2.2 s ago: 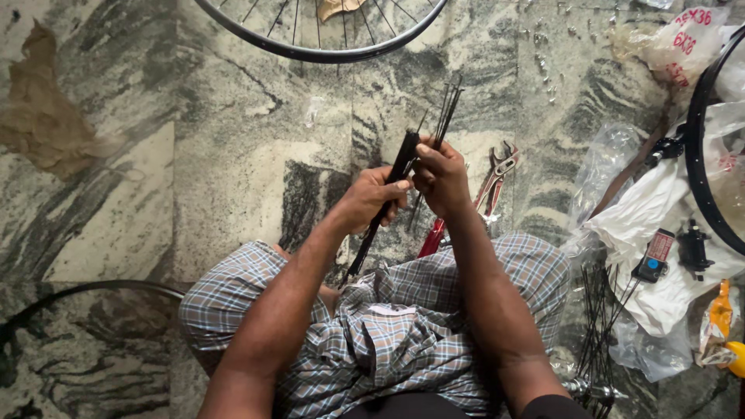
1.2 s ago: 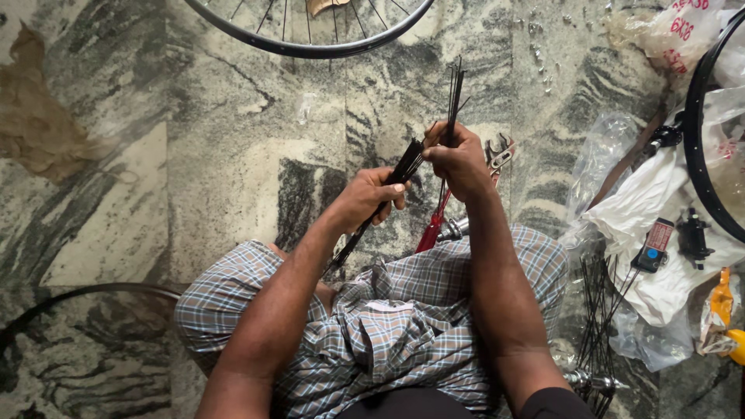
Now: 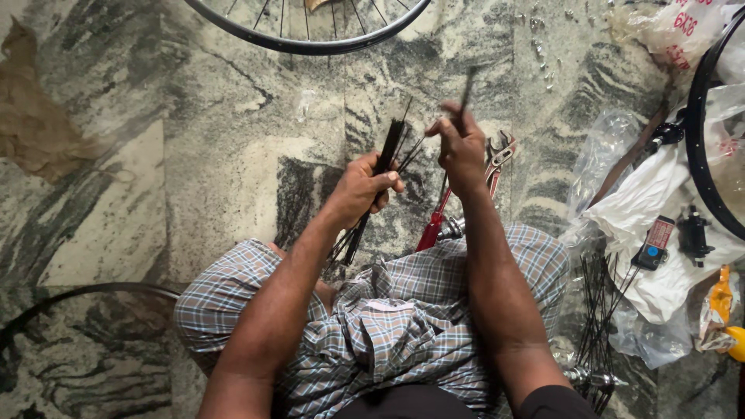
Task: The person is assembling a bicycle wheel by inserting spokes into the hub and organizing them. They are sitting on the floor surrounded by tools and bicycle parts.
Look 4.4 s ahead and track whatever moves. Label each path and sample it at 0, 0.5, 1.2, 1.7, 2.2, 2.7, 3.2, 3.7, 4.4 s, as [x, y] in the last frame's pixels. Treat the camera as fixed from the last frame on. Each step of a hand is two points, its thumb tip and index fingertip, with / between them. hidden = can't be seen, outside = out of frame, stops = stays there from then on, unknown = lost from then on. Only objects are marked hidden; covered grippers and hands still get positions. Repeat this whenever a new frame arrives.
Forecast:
bundle of black spokes: [455, 137] [441, 146] [562, 129] [419, 151] [418, 148] [439, 143] [455, 138] [460, 135] [480, 130]
left hand: [395, 172]/[394, 171] [402, 182]/[401, 178] [393, 164]/[400, 172] [380, 168]/[386, 148] [393, 166]/[396, 178] [394, 176]/[406, 176] [400, 177]/[400, 181] [400, 175]/[401, 179] [403, 182]/[402, 181]
right hand: [443, 121]/[445, 102] [420, 133]/[418, 137] [580, 113]/[563, 105] [397, 147]/[401, 144] [405, 145]/[401, 147] [432, 124]/[424, 136] [447, 126]/[440, 124] [445, 122]/[445, 130] [475, 116]/[469, 109]

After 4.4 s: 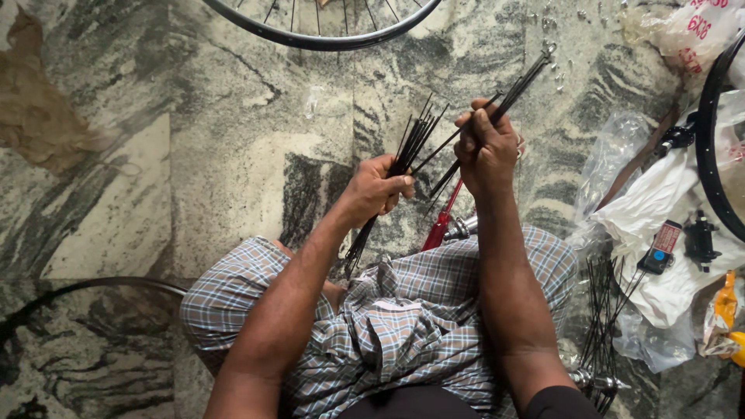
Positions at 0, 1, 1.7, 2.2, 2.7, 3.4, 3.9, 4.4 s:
bundle of black spokes: [489, 126] [456, 130] [463, 134] [457, 140] [455, 141] [478, 138] [499, 133] [514, 128]
right hand: [484, 111]/[478, 103] [452, 112]/[441, 111] [447, 123]/[444, 125] [421, 147]/[435, 118] [430, 142]/[436, 140] [458, 131]/[455, 118] [491, 110]/[482, 114] [499, 107]/[495, 112]

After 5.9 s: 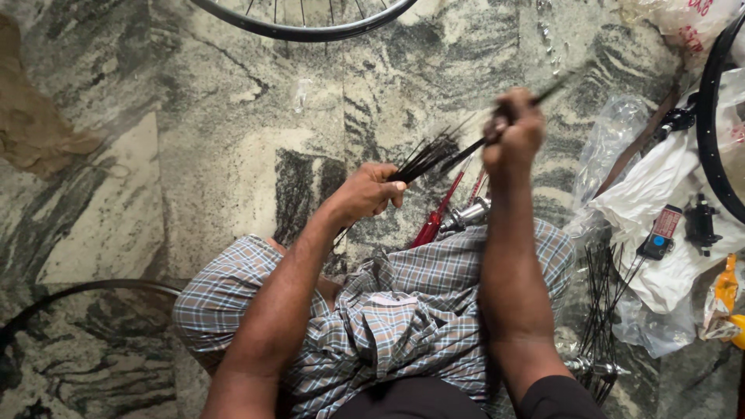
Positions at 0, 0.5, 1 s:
bundle of black spokes: [393, 186] [375, 178] [376, 179]
bundle of black spokes: [508, 120] [535, 125] [442, 138]
left hand: [402, 186]/[402, 192] [392, 163]/[397, 170] [394, 160]/[400, 164]
right hand: [518, 88]/[513, 98] [537, 106]/[523, 100] [433, 113]/[430, 122]

